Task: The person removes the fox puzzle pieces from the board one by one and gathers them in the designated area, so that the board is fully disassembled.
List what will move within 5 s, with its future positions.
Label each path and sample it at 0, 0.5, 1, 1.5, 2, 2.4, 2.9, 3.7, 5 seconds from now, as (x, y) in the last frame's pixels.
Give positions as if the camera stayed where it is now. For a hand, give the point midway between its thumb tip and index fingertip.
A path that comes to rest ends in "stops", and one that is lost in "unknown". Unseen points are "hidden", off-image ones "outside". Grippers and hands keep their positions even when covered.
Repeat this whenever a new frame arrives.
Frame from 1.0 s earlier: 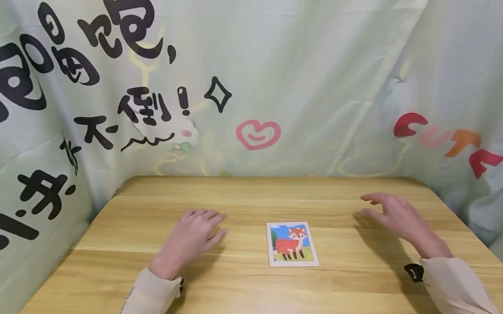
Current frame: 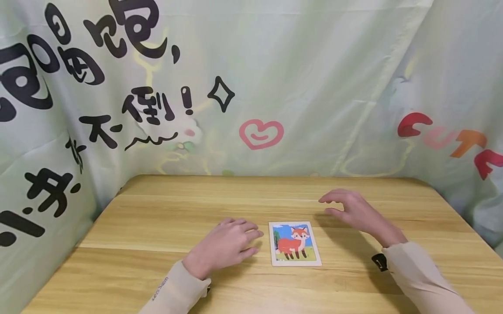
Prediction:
left hand: (264, 243) (272, 254) (283, 267) (284, 270) stops
right hand: (327, 207) (316, 211) (305, 212) (293, 223) (284, 228) (281, 231) (281, 233) (283, 233) (293, 232)

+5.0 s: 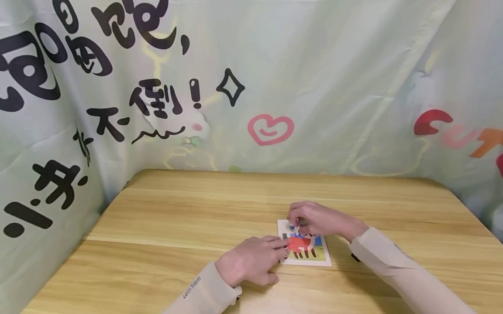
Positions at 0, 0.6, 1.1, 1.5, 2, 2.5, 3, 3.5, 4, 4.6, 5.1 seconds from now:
puzzle piece with sky, cloud and treetop: (296, 229) (295, 228) (295, 228) (290, 227) (296, 226) (300, 221) (323, 214) (347, 214) stops
right hand: (302, 232) (303, 233) (301, 231) (291, 231) (304, 233) (304, 222) (327, 210) (347, 210) (356, 208) (345, 204) (320, 209)

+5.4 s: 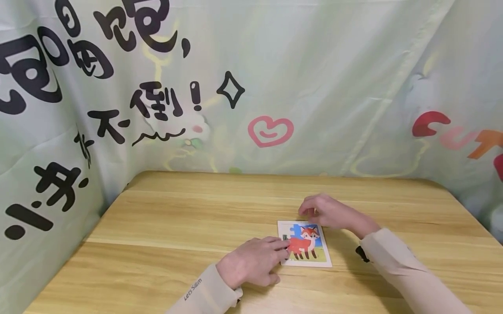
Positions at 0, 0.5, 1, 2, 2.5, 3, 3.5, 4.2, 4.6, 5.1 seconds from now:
puzzle piece with blue sky and fox ear: (299, 230) (299, 230) (297, 230) (298, 228) (299, 227) (310, 221) (325, 219) (352, 214) (364, 212) (367, 212)
right hand: (308, 220) (302, 233) (303, 231) (304, 232) (304, 226) (317, 220) (331, 216) (357, 211) (369, 208) (372, 208)

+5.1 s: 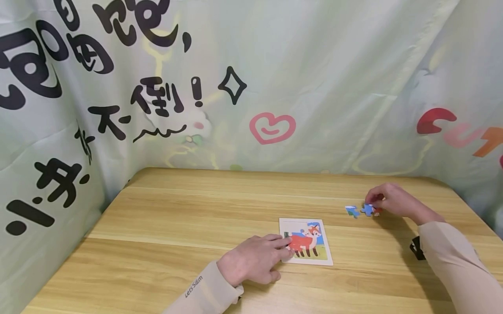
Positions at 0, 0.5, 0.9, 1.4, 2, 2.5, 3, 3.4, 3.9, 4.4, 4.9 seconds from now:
right hand: (374, 207) (368, 205) (354, 204) (336, 212) (319, 226) (315, 230) (314, 231) (316, 231) (315, 230) (317, 228) (319, 222)

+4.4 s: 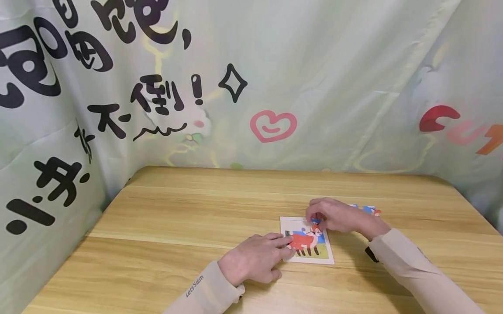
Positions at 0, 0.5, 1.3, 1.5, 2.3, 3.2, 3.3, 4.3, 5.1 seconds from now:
puzzle piece with fox forehead and ear: (315, 225) (318, 222) (341, 214) (349, 212) (373, 211) (390, 211) (390, 212) hidden (391, 212)
right hand: (318, 226) (320, 221) (343, 210) (351, 208) (375, 206) (391, 207) (391, 206) (338, 207) (302, 233)

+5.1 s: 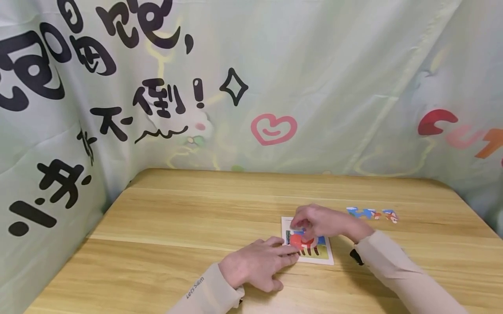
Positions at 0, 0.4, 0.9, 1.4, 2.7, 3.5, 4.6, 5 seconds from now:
puzzle piece with fox rump and tree: (294, 239) (294, 239) (294, 238) (294, 237) (305, 228) (331, 227) (359, 229) (361, 231)
right hand: (302, 236) (302, 238) (303, 239) (303, 239) (313, 226) (335, 224) (366, 226) (366, 225)

